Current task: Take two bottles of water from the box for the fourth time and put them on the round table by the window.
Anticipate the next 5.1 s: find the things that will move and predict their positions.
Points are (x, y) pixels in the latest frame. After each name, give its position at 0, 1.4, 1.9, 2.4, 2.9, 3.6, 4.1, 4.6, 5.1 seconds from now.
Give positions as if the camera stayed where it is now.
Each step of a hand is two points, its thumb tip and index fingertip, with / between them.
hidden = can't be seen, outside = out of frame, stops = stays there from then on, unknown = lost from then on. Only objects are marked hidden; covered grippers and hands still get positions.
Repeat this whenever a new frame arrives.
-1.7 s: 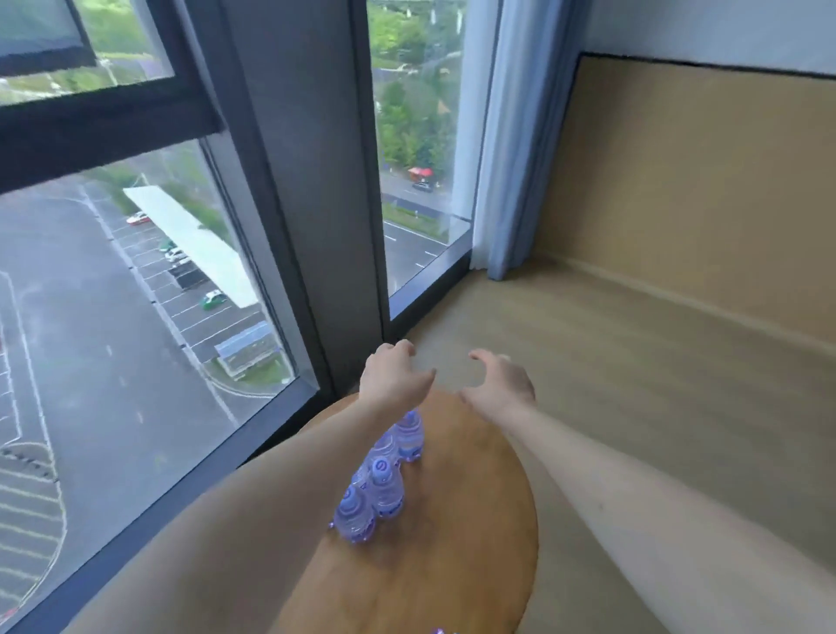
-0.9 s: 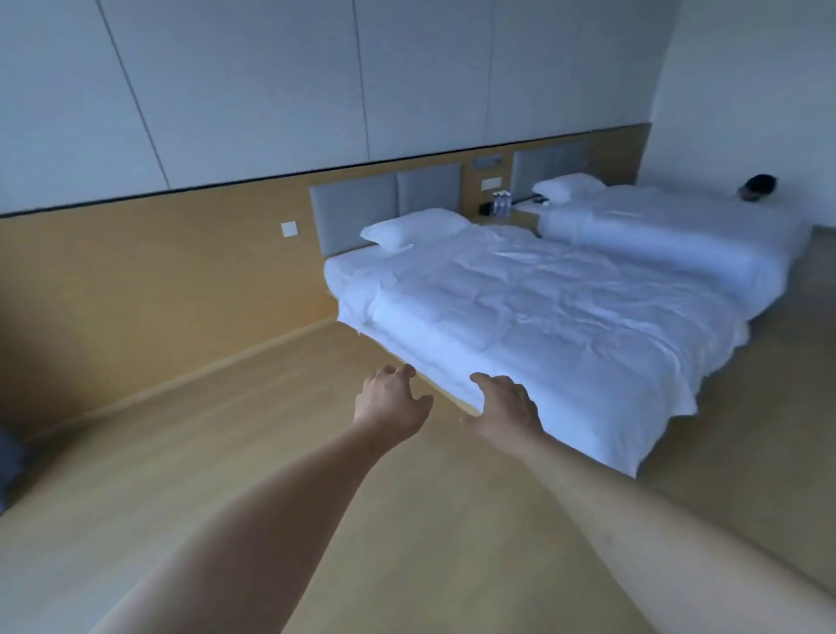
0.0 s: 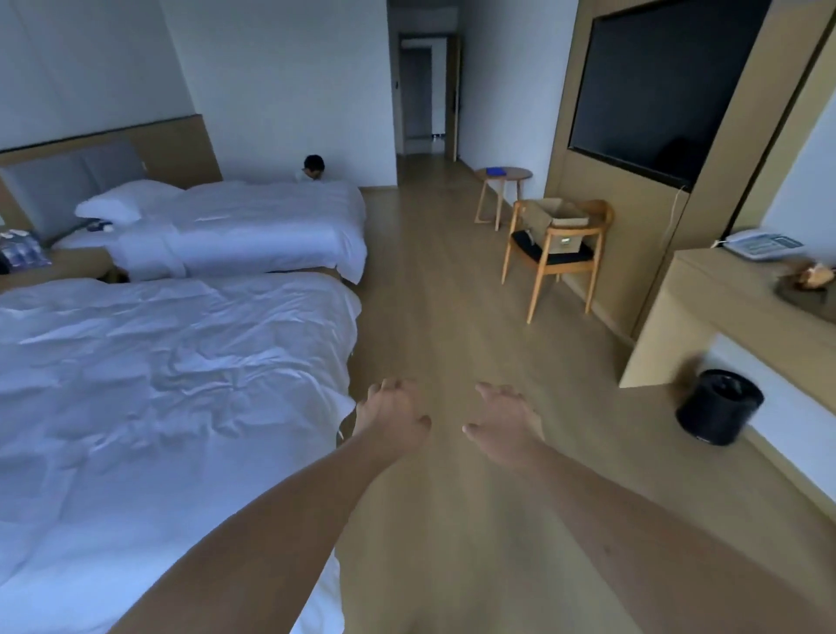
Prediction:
left hand: (424, 417)/(413, 394) (483, 221)/(479, 217) (491, 197)/(489, 196) (523, 187)/(522, 185) (536, 189)/(538, 188) (549, 203)/(552, 205) (547, 225)/(553, 226) stops
right hand: (465, 426)/(475, 388) (495, 228)/(502, 222) (501, 204)/(507, 202) (530, 193)/(536, 191) (541, 195)/(550, 195) (552, 209)/(563, 213) (557, 231)/(571, 229) (554, 240)/(568, 238) (555, 233)/(568, 233)

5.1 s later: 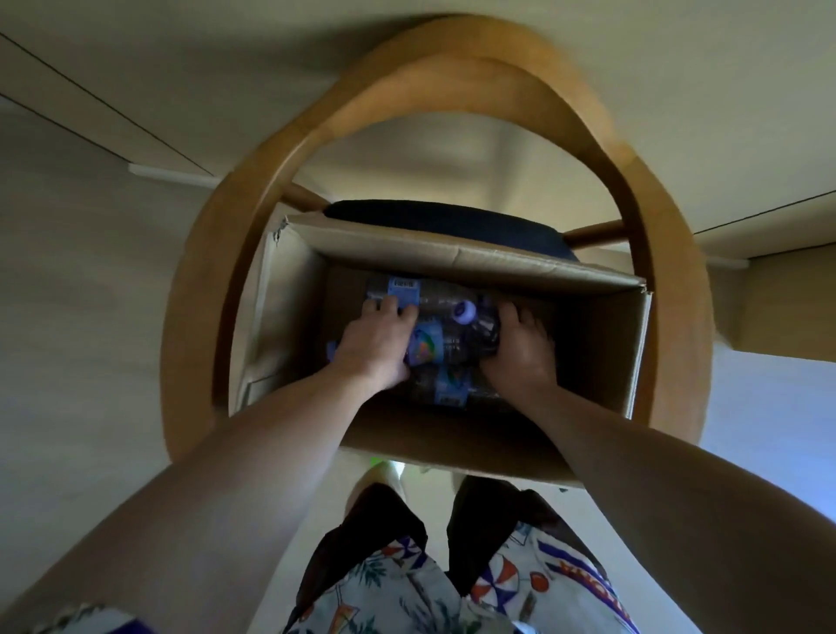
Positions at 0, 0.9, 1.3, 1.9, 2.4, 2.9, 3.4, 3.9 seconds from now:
water bottle with colorful label: (415, 342) (802, 334) hidden hidden hidden hidden hidden hidden
water bottle with blue cap: (486, 325) outside hidden hidden hidden hidden hidden hidden
left hand: (407, 369)/(407, 313) outside unknown
right hand: (484, 361)/(496, 306) outside unknown

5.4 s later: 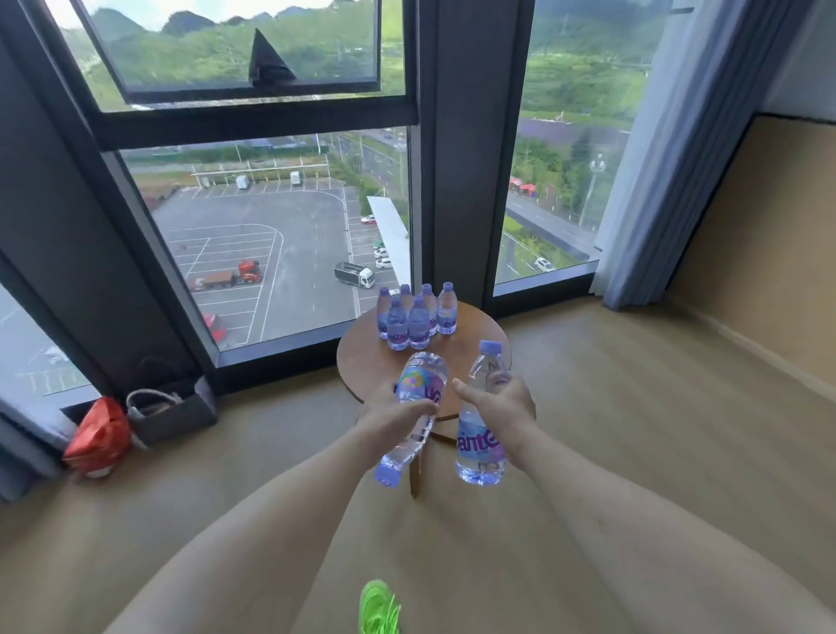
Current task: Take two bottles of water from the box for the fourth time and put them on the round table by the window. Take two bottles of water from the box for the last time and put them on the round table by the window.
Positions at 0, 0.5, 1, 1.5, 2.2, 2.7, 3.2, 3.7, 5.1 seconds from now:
water bottle with colorful label: (413, 412) (387, 312) (407, 301) (407, 312) hidden hidden (411, 295) (407, 305) hidden
water bottle with blue cap: (483, 417) (438, 313) (444, 296) (440, 294) (436, 299) (436, 297) (434, 287) (432, 275) hidden
left hand: (441, 407)/(413, 393) (411, 318)/(401, 317) (413, 319)/(402, 313) (401, 319)/(401, 318) (406, 323)/(411, 321) (412, 327)/(414, 318) (426, 290)/(420, 293) (479, 281)/(483, 277) unknown
right hand: (452, 377)/(485, 379) (430, 297)/(451, 307) (433, 303)/(452, 299) (430, 307)/(443, 302) (431, 315)/(440, 306) (431, 315)/(443, 306) (438, 295)/(452, 291) (484, 294)/(512, 286) unknown

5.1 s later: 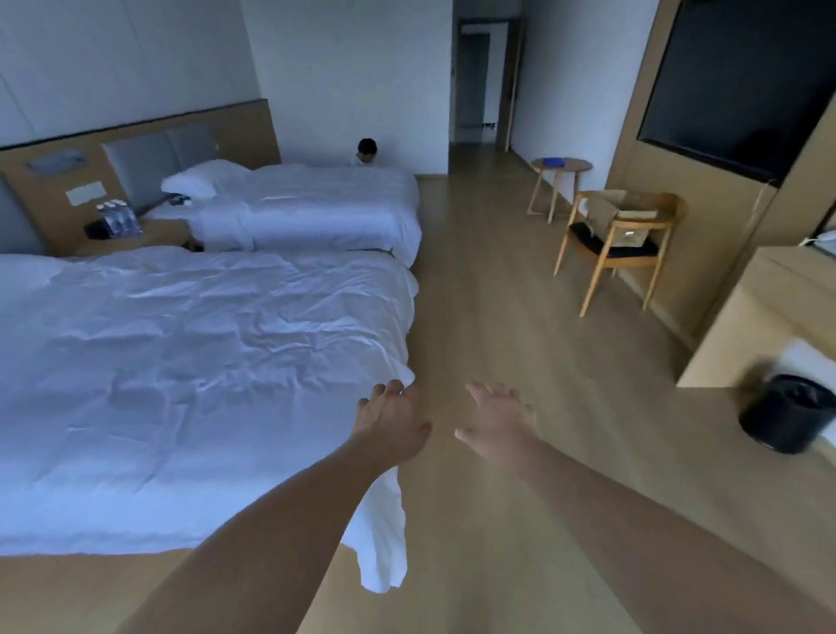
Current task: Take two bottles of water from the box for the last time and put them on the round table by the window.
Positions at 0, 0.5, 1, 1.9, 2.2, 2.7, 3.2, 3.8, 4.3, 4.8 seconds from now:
left hand: (429, 421)/(414, 393) (478, 348)/(473, 332) (537, 279)/(530, 269) (553, 200)/(549, 198) (572, 191)/(569, 189) (596, 180)/(595, 177) (603, 179)/(603, 178) (618, 191)/(620, 190) (620, 204)/(622, 205) (617, 220)/(626, 220)
right hand: (454, 428)/(467, 382) (504, 362)/(524, 335) (555, 289)/(567, 277) (565, 212)/(575, 208) (581, 202)/(590, 199) (600, 188)/(608, 187) (609, 183)/(618, 184) (619, 196)/(625, 202) (617, 210)/(623, 217) (605, 226)/(614, 231)

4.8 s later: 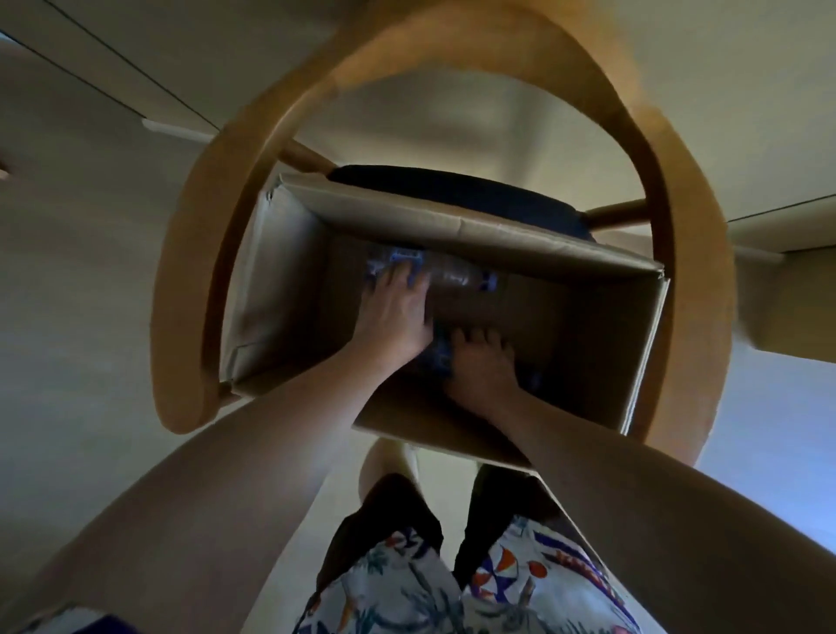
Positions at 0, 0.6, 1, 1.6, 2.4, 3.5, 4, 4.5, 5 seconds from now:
water bottle with blue cap: (431, 272) (435, 286) (430, 290) outside hidden hidden hidden hidden hidden
water bottle with blue cap: (470, 363) (470, 355) (468, 344) outside hidden hidden hidden hidden hidden
left hand: (429, 321)/(426, 267) (422, 297)/(432, 262) (414, 325)/(401, 270) outside unknown
right hand: (446, 384)/(459, 340) (437, 370)/(447, 321) (445, 376)/(474, 330) (829, 355)/outside unknown

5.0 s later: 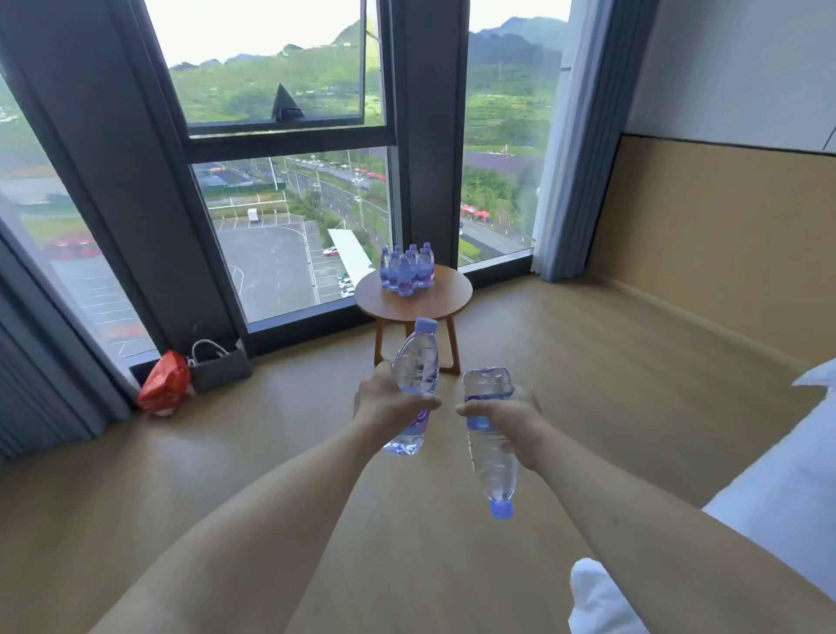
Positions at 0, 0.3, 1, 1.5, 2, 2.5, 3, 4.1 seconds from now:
water bottle with blue cap: (413, 387) (414, 338) (419, 265) (405, 251) (405, 258) (407, 275) (408, 278) (413, 281)
water bottle with blue cap: (492, 439) (472, 367) (453, 277) (430, 252) (429, 263) (424, 272) (416, 267) (418, 263)
left hand: (442, 397)/(405, 376) (437, 344)/(410, 331) (436, 264)/(416, 258) (416, 250)/(404, 247) (415, 260)/(403, 255) (412, 276)/(404, 273) (412, 279)/(405, 276) (422, 282)/(407, 280)
right hand: (454, 412)/(472, 399) (444, 347)/(456, 340) (432, 261)/(442, 267) (418, 247)/(426, 255) (419, 259)/(427, 269) (418, 270)/(423, 272) (413, 264)/(417, 264) (413, 265)/(418, 259)

